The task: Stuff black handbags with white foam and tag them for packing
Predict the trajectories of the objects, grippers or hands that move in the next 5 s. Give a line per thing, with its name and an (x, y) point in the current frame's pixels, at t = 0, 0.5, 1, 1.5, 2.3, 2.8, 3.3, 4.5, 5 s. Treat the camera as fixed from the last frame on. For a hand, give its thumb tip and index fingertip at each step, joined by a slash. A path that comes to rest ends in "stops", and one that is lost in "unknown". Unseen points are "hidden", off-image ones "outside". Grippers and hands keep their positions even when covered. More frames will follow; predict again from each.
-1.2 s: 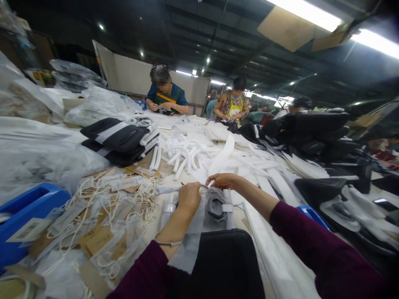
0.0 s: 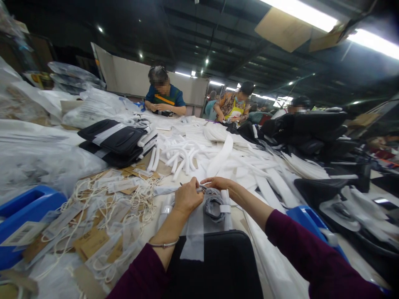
black handbag with wrapped straps: (212, 253) (211, 254) (210, 254) (210, 256) (211, 258) (211, 257) (209, 259) (204, 259) (205, 258)
translucent white wrapping strip: (195, 228) (201, 224) (202, 222) (203, 223) (202, 223) (202, 223) (200, 220) (198, 206) (199, 207)
left hand: (198, 192)/(197, 187) (190, 188)/(195, 187) (197, 192)/(200, 193) (193, 191)/(197, 190) (192, 191)/(195, 193) (192, 192)/(196, 193) (191, 191)/(194, 193) (193, 188)/(197, 190) (193, 186)/(197, 187)

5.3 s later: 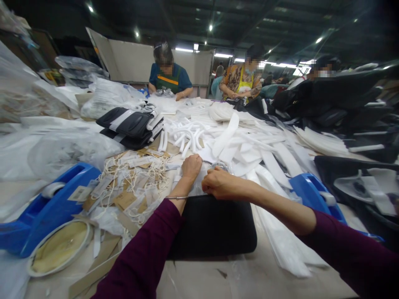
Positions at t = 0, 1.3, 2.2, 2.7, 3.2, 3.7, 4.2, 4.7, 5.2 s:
translucent white wrapping strip: (199, 180) (203, 178) (206, 178) (204, 181) (207, 181) (201, 178) (205, 192) (208, 221) (211, 223)
left hand: (198, 159)/(201, 163) (201, 160)/(199, 159) (199, 160)/(200, 153) (201, 202)/(206, 200) (204, 202)/(208, 185) (202, 203)/(208, 186) (200, 201)/(208, 189) (201, 205)/(212, 203) (206, 233)/(218, 221)
right hand: (211, 192)/(208, 196) (199, 206)/(200, 202) (203, 201)/(205, 204) (208, 197)/(206, 196) (214, 178)/(206, 170) unknown

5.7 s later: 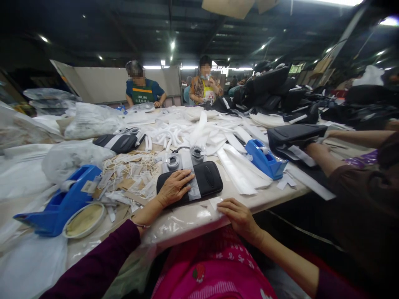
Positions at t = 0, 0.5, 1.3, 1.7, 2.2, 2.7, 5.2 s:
translucent white wrapping strip: (191, 177) (190, 181) (190, 186) (191, 189) (189, 185) (186, 184) hidden
left hand: (190, 187)/(196, 176) (192, 191)/(194, 177) (189, 187)/(195, 178) (191, 189)/(195, 180) (191, 188)/(195, 179) (179, 186)/(185, 179) unknown
right hand: (226, 213)/(216, 211) (201, 226)/(194, 227) (193, 237)/(189, 241) (194, 242)/(188, 247) (190, 230)/(183, 239) (187, 167)/(186, 171) (289, 168)/(291, 171)

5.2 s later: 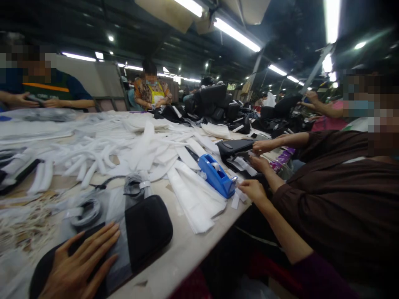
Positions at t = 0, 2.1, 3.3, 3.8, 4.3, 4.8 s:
black handbag with wrapped straps: hidden (107, 242) (108, 247) (112, 249) (113, 247) (113, 243)
translucent white wrapping strip: hidden (117, 249) (117, 248) (115, 261) (116, 257) (119, 252)
right hand: (242, 190)/(244, 194) (231, 171)/(231, 172) (244, 187)/(244, 191) (118, 223)/(121, 229) (106, 221)/(112, 224) (114, 216)/(115, 215)

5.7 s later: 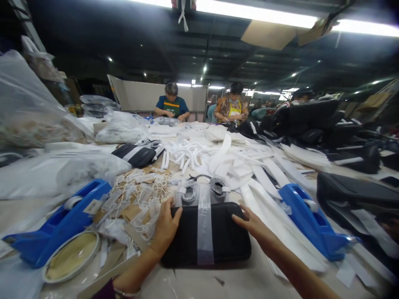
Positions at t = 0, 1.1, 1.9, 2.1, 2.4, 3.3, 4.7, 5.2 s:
black handbag with wrapped straps: (205, 224) (206, 245) (214, 244) (215, 241) (213, 236) (207, 242) (206, 239) (207, 237)
translucent white wrapping strip: (204, 224) (207, 245) (218, 241) (218, 239) (215, 234) (210, 238) (209, 236) (209, 234)
brown hang tag with string: hidden hidden hidden hidden hidden (198, 192) (186, 180) hidden
left hand: (178, 207)/(175, 197) (177, 231)/(169, 201) (177, 250)/(178, 212) (175, 250)/(176, 210) (175, 248)/(177, 214) (215, 189)/(205, 196) (179, 178)/(182, 179) (189, 184)/(193, 187)
right hand: (233, 215)/(235, 204) (239, 238)/(228, 223) (260, 256)/(236, 215) (262, 257)/(239, 211) (254, 247)/(236, 212) (244, 239)/(228, 212) (245, 242)/(228, 212) (246, 242)/(228, 213)

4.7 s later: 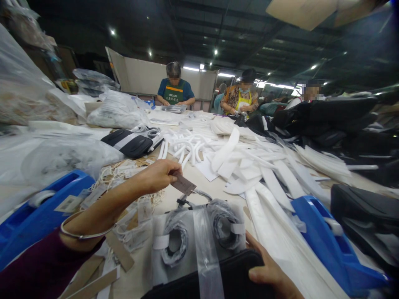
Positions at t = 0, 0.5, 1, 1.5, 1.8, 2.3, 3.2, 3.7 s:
black handbag with wrapped straps: (203, 262) (204, 258) (206, 256) (204, 255) (204, 250) (203, 246) (202, 246) (203, 251)
translucent white wrapping strip: (206, 257) (206, 253) (207, 254) (207, 252) (206, 247) (205, 243) (204, 243) (206, 249)
left hand: (175, 180)/(178, 182) (186, 192)/(191, 196) (194, 200)/(198, 204) (204, 193)/(216, 191) (207, 199)/(221, 201) (213, 193)/(210, 189) (211, 185)/(210, 186) (204, 181)/(204, 184)

